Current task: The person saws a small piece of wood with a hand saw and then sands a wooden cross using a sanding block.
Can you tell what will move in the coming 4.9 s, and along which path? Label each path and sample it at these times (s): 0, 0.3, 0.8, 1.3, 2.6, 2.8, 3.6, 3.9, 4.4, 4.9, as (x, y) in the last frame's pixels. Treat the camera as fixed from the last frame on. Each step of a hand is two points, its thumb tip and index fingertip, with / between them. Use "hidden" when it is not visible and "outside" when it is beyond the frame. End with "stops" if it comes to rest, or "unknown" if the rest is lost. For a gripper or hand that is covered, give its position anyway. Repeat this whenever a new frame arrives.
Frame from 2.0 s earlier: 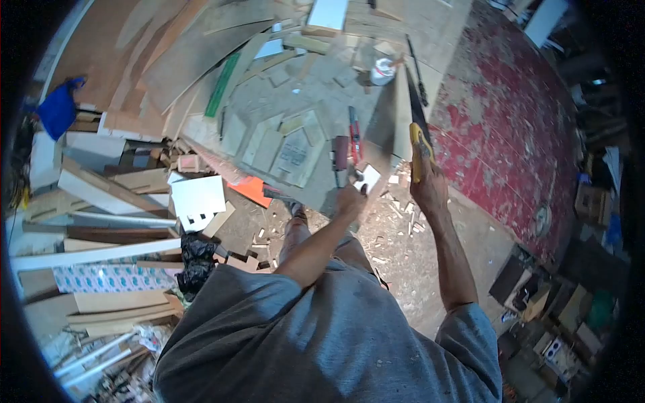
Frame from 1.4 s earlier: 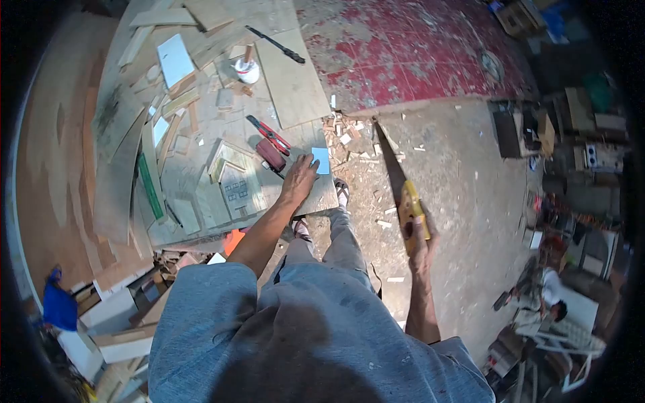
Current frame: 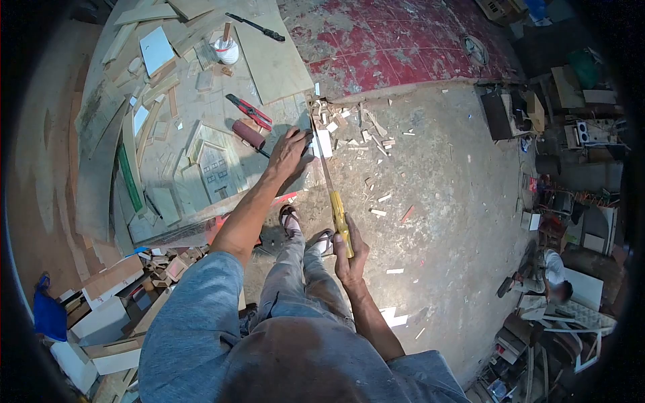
hand saw with yellow handle: (332, 191) (331, 191) (328, 189) (328, 182) (323, 150) (324, 156) (323, 146) (324, 138) (329, 142) (310, 126)
right hand: (339, 235)/(345, 217) (337, 236)/(344, 218) (335, 233)/(344, 215) (339, 225)/(344, 207) (330, 183)/(333, 173) (334, 196)/(338, 181) (329, 177)/(333, 166) (330, 161)/(332, 155) (337, 158)/(339, 151) (314, 107)/(315, 119)

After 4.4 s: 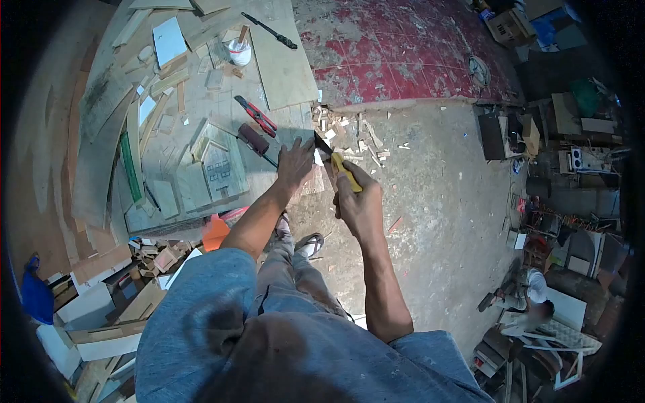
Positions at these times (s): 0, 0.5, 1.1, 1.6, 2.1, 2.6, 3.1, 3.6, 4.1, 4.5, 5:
hand saw with yellow handle: (334, 158) (316, 141) (316, 137) (324, 136) (322, 131) (324, 135) (331, 133) (415, 194) (399, 221) (386, 211) (362, 207)
left hand: (312, 167)/(312, 146) (312, 165)/(312, 147) (310, 162)/(310, 148) (315, 164)/(312, 146) (314, 163)/(312, 145) (314, 167)/(311, 152) (314, 165)/(311, 145) (321, 165)/(317, 144) (303, 161)/(294, 160) (313, 175)/(310, 161) (316, 172)/(313, 155)
right hand: (340, 174)/(341, 166) (323, 124)/(322, 135) (322, 120)/(324, 137) (332, 108)/(331, 131) (328, 103)/(330, 125) (332, 110)/(335, 129) (342, 100)/(345, 125) (446, 185)/(436, 188) (424, 222)/(415, 221) (402, 224)/(405, 213) (375, 231)/(382, 219)

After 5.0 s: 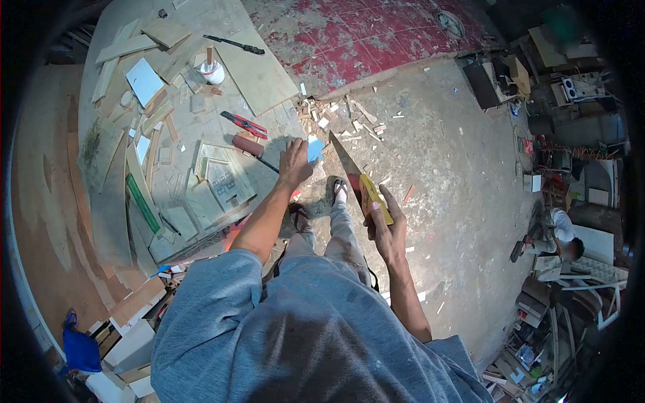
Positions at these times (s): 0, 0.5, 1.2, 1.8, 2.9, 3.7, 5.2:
hand saw with yellow handle: (358, 181) (349, 182) (353, 184) (330, 183) (332, 196) (328, 184) (333, 198)
left hand: (313, 161)/(306, 146) (302, 158)/(308, 151) (310, 168)/(308, 153) (313, 168)/(311, 150) (306, 170)/(307, 163) stops
right hand: (374, 201)/(380, 188) (368, 208)/(370, 196) (370, 210)/(371, 200) (340, 220)/(346, 204) (338, 232)/(342, 218) (337, 223)/(341, 207) (341, 235)/(345, 219)

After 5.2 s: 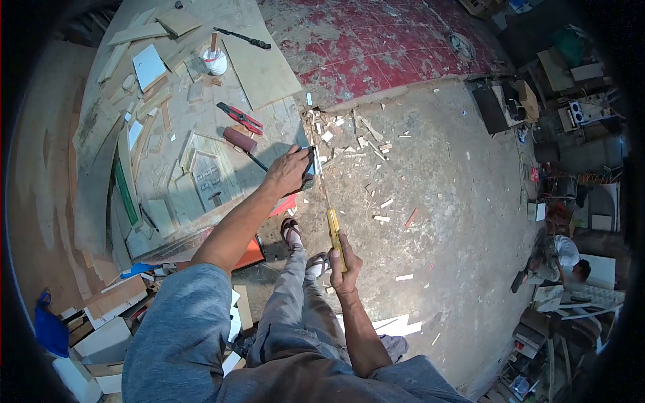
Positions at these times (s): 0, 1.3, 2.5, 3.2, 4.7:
hand saw with yellow handle: (329, 206) (323, 172) (318, 163) (319, 171) (320, 162)
right hand: (335, 249)/(342, 232) (329, 213)/(334, 195) (327, 199)/(329, 184) (332, 212)/(335, 194) (331, 192)/(334, 179)

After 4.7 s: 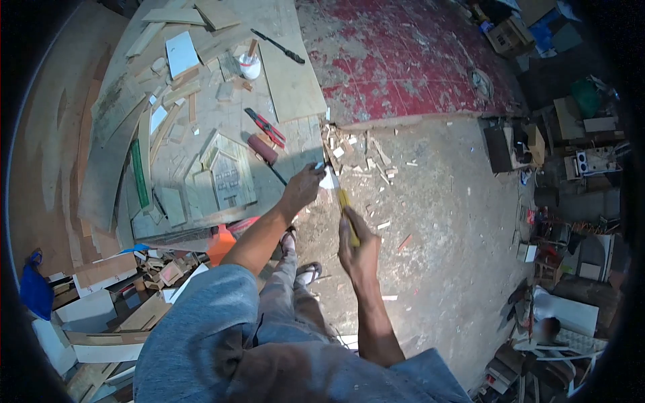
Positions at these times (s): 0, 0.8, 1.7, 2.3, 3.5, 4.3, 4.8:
hand saw with yellow handle: (339, 190) (342, 191) (335, 167) (333, 137) (361, 203) (340, 230) (346, 237)
right hand: (345, 218)/(348, 207) (348, 217)/(350, 206) (345, 170)/(347, 168) (339, 95)/(348, 120) (375, 236)/(377, 222) (348, 265)/(354, 250) (354, 273)/(359, 259)

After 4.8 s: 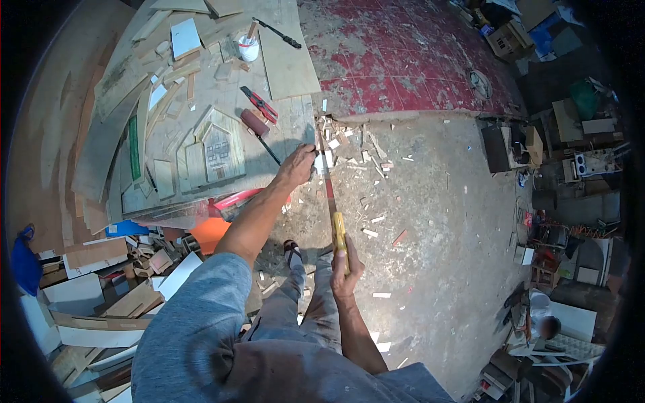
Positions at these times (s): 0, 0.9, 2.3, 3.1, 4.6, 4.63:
hand saw with yellow handle: (334, 208) (330, 198) (326, 167) (324, 170) (327, 157) (329, 159)
right hand: (340, 247)/(346, 233) (336, 236)/(342, 222) (330, 204)/(330, 192) (329, 206)/(331, 194) (340, 197)/(340, 188) (341, 197)/(341, 189)

